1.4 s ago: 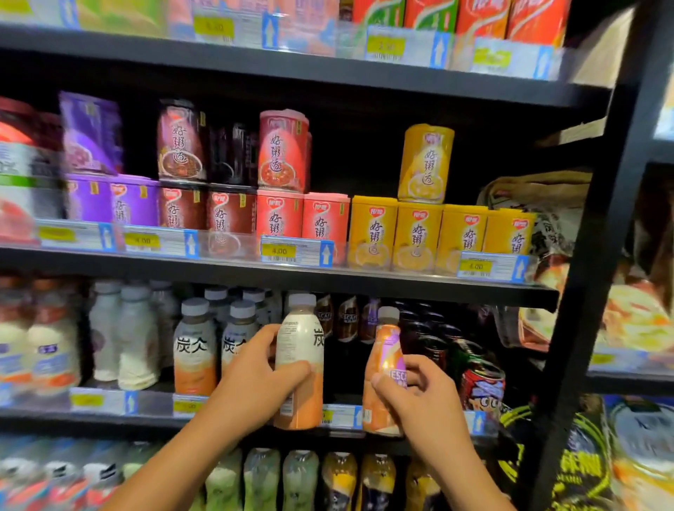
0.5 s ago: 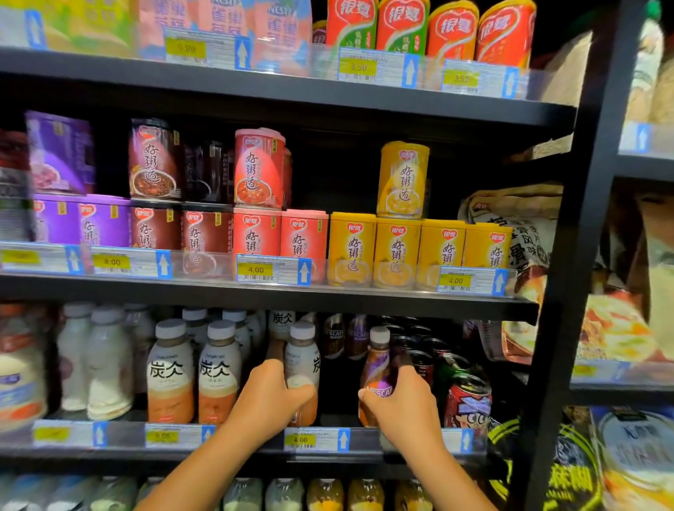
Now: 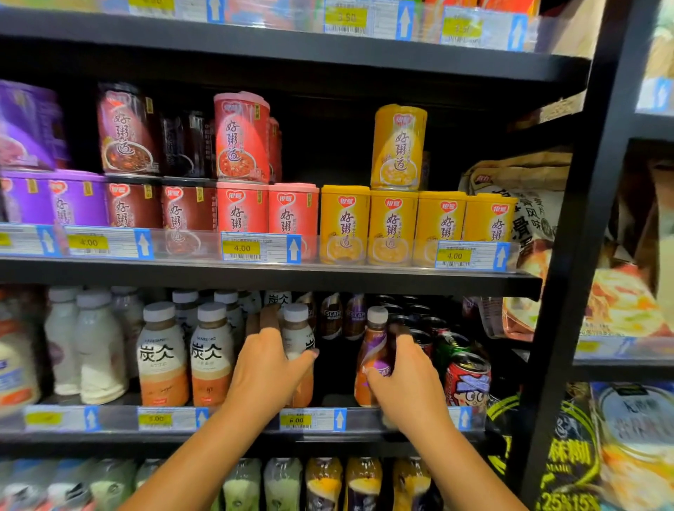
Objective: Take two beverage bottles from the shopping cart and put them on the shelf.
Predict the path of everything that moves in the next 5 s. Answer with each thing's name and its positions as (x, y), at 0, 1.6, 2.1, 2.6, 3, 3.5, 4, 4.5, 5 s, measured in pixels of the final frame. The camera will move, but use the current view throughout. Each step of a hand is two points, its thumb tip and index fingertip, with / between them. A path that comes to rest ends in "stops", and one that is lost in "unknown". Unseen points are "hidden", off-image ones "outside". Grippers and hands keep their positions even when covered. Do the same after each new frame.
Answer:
white and orange latte bottle: (297, 356) hidden hidden hidden (275, 318) stops
purple-label Nescafe bottle: (373, 356) (359, 324) (361, 320) stops
right hand: (371, 362)/(387, 353) (371, 312)/(369, 277) unknown

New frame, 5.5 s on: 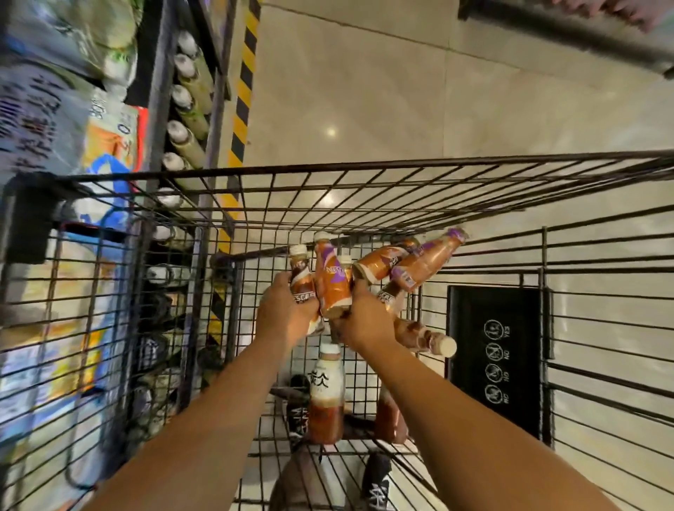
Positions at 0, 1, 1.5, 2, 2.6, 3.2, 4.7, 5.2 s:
brown Nescafe bottle: (343, 300) outside hidden hidden hidden hidden hidden hidden

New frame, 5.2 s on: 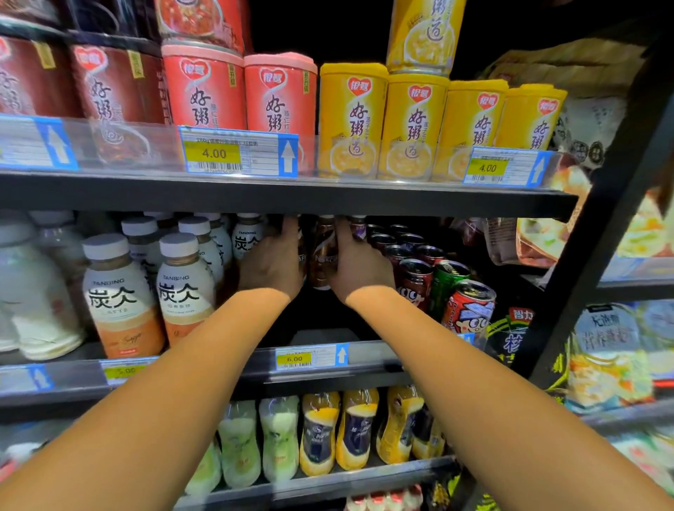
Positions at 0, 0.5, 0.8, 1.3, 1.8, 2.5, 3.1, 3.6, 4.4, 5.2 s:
left hand: (299, 260)/(293, 216) (384, 331)/(360, 295) (575, 470)/(523, 396) outside outside outside outside outside outside outside
right hand: (335, 266)/(339, 213) (384, 342)/(397, 291) (566, 489)/(562, 416) outside outside outside outside outside outside outside

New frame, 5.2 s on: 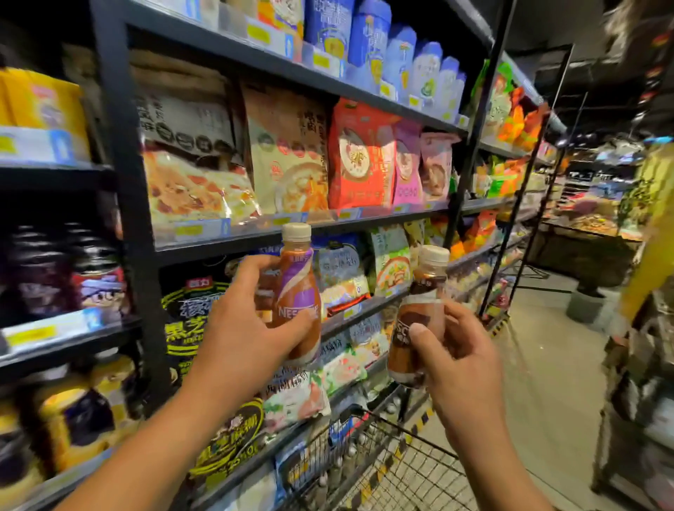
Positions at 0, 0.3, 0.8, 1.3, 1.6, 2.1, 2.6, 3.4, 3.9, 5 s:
purple-label Nescafe bottle: (296, 297) (121, 294) outside outside outside outside outside outside outside outside
brown Nescafe bottle: (418, 316) (261, 297) outside outside outside outside outside outside outside outside
left hand: (316, 314)/(289, 266) (148, 315)/(115, 264) outside outside outside outside outside outside outside outside
right hand: (410, 326)/(426, 303) (257, 309)/(273, 286) outside outside outside outside outside outside outside outside

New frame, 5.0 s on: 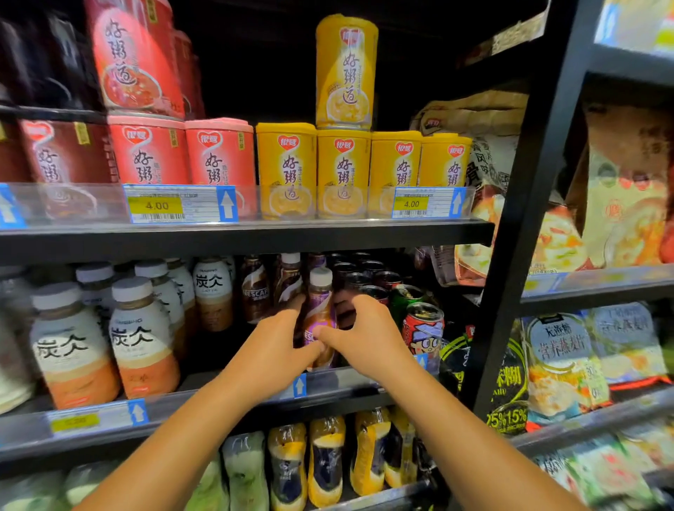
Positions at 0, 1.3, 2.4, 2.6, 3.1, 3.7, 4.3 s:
purple-label Nescafe bottle: (320, 318) (324, 294) hidden hidden hidden hidden hidden
left hand: (322, 338)/(299, 336) (269, 426)/(266, 382) outside outside outside outside outside
right hand: (315, 327)/(336, 322) (336, 298)/(337, 285) outside outside outside outside outside

